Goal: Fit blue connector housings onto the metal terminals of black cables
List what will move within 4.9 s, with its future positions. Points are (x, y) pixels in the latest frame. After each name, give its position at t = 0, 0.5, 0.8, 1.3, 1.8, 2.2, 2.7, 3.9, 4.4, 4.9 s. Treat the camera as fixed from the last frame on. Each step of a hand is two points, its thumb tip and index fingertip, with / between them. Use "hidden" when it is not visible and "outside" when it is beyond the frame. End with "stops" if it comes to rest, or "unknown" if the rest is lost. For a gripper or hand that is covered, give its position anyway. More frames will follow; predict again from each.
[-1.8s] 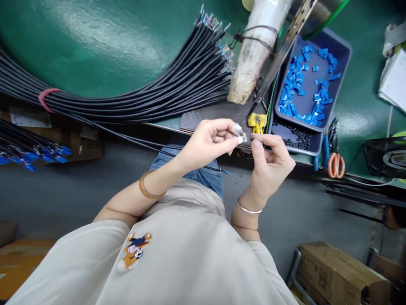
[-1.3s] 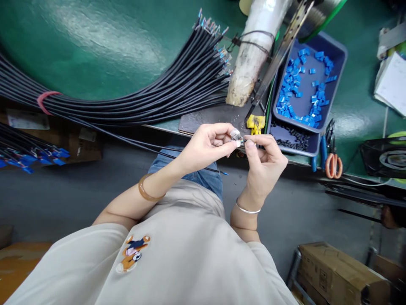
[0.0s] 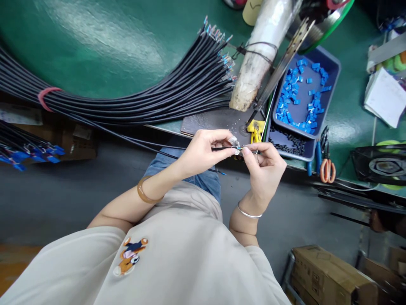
black cable with metal terminals: (130, 138) (131, 139) (130, 140) (127, 140) (129, 141) (130, 141) (131, 141) (122, 142) (114, 144) (122, 141)
thin silver solder wire: (269, 110) (269, 110) (269, 111) (269, 111) (266, 113) (267, 113) (267, 112) (311, 100) (299, 85) hidden
left hand: (240, 153)/(236, 150) (239, 153)/(238, 152) (238, 151)/(233, 155) (239, 151)/(236, 150) (235, 151)/(232, 150) (236, 152)/(233, 153) (236, 152)/(231, 152) (232, 168)/(225, 166) (238, 141)/(229, 141) (242, 143)/(235, 144)
right hand: (244, 149)/(244, 151) (244, 151)/(245, 153) (258, 147)/(256, 143) (251, 149)/(247, 153) (243, 153)/(241, 147) (247, 151)/(241, 147) (238, 151)/(239, 153) (306, 125)/(309, 128) (285, 115)/(291, 115) (267, 141)/(271, 147)

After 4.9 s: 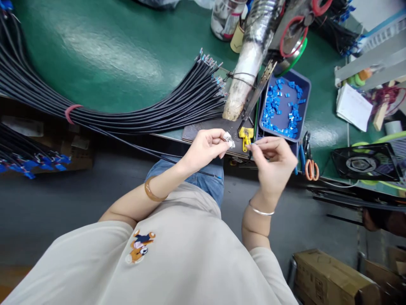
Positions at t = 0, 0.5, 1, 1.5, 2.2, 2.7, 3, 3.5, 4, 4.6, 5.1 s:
black cable with metal terminals: (136, 147) (143, 144) (145, 142) (146, 141) (144, 140) (145, 140) (145, 140) (146, 139) (146, 140) (145, 141) (141, 142)
blue connector housing: (250, 147) (239, 139) (239, 135) (239, 134) (239, 135) (239, 134) (240, 133) (241, 132) (240, 133) (238, 138) (238, 147)
left hand: (234, 146)/(229, 147) (235, 143)/(230, 147) (236, 138)/(233, 142) (237, 135)/(233, 138) (234, 138)/(232, 141) (235, 138)/(233, 141) (235, 137)/(234, 139) (235, 135)/(234, 136) (234, 138)/(233, 139) (234, 142)/(233, 144) (235, 148)/(229, 146)
right hand: (254, 144)/(258, 149) (244, 147)/(245, 149) (240, 146)/(240, 150) (240, 143)/(241, 146) (241, 144)/(242, 148) (242, 143)/(242, 146) (241, 143)/(241, 146) (240, 143)/(241, 146) (240, 142)/(240, 144) (240, 144)/(240, 144) (244, 148)/(245, 149)

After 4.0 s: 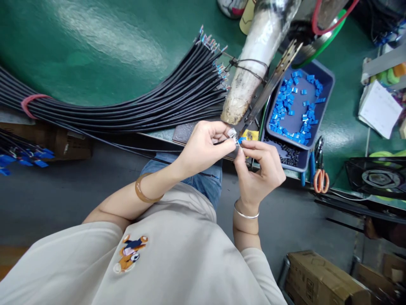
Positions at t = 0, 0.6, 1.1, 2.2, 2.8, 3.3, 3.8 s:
blue connector housing: (242, 140) (238, 146) (238, 157) (234, 151) (240, 141) stops
left hand: (234, 145)/(232, 147) (234, 149)/(232, 152) (233, 159)/(227, 155) (231, 153)/(229, 156) (234, 141)/(231, 146) stops
right hand: (240, 151)/(240, 154) (240, 152)/(240, 153) (244, 159)/(245, 162) (236, 157)/(235, 158) (241, 149)/(239, 151) (239, 152)/(237, 156) (240, 149)/(238, 152)

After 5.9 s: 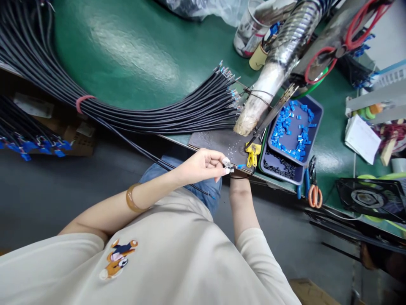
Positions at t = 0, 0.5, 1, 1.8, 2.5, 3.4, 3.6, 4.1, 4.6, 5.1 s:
blue connector housing: (240, 167) (243, 169) (252, 167) (250, 170) hidden hidden hidden (245, 166) (248, 168) (244, 158)
left hand: (230, 174)/(227, 171) (235, 173)/(230, 174) (239, 170)/(240, 167) (241, 172)/(238, 170) (241, 169)/(237, 167) (240, 171)/(237, 171) (240, 171)/(236, 170) (239, 166)/(237, 164) (239, 168)/(236, 168) (240, 159)/(233, 155)

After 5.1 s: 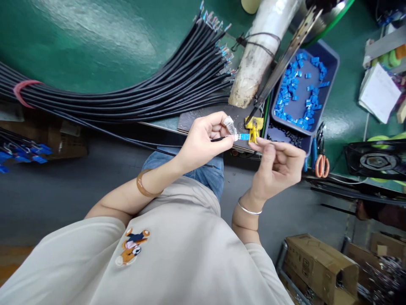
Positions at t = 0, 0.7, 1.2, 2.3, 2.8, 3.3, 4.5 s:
blue connector housing: (244, 137) (246, 129) (248, 126) (243, 128) (244, 145) (247, 137) (246, 129)
left hand: (239, 139)/(231, 135) (243, 129)/(235, 131) (243, 126)/(237, 127) (240, 128)/(235, 129) (241, 144)/(236, 150) (240, 137)/(238, 140) (245, 130)/(240, 133)
right hand: (270, 146)/(274, 143) (249, 139)/(249, 140) (251, 136)/(250, 136) (248, 136)/(248, 137) (251, 139)/(254, 142) (286, 145)/(287, 145) (249, 138)/(249, 139)

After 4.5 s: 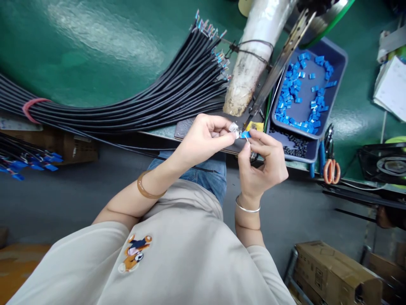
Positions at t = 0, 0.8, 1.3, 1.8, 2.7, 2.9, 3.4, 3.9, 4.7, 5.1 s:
black cable with metal terminals: hidden hidden hidden (120, 136) (113, 146) (116, 145) (133, 144) (133, 143) (117, 145) (113, 144)
blue connector housing: (246, 135) (244, 137) (229, 162) (229, 162) (229, 162) (229, 162) (229, 162) (229, 162) (229, 162) hidden
thin silver solder wire: hidden hidden hidden (298, 64) (290, 83) (293, 83) (273, 105) (274, 107) (269, 112) hidden
small black plastic insert: hidden hidden hidden hidden hidden (290, 140) (242, 150) hidden hidden hidden
left hand: (241, 138)/(236, 141) (240, 139)/(235, 143) (224, 146)/(223, 147) (230, 152)/(226, 151) (242, 156)/(230, 156) (235, 153)/(228, 149) (249, 155)/(233, 158) (244, 161)/(234, 154) (241, 155)/(234, 154) (238, 154)/(237, 154)
right hand: (246, 146)/(245, 147) (243, 148)/(244, 150) (296, 156)/(298, 161) unknown

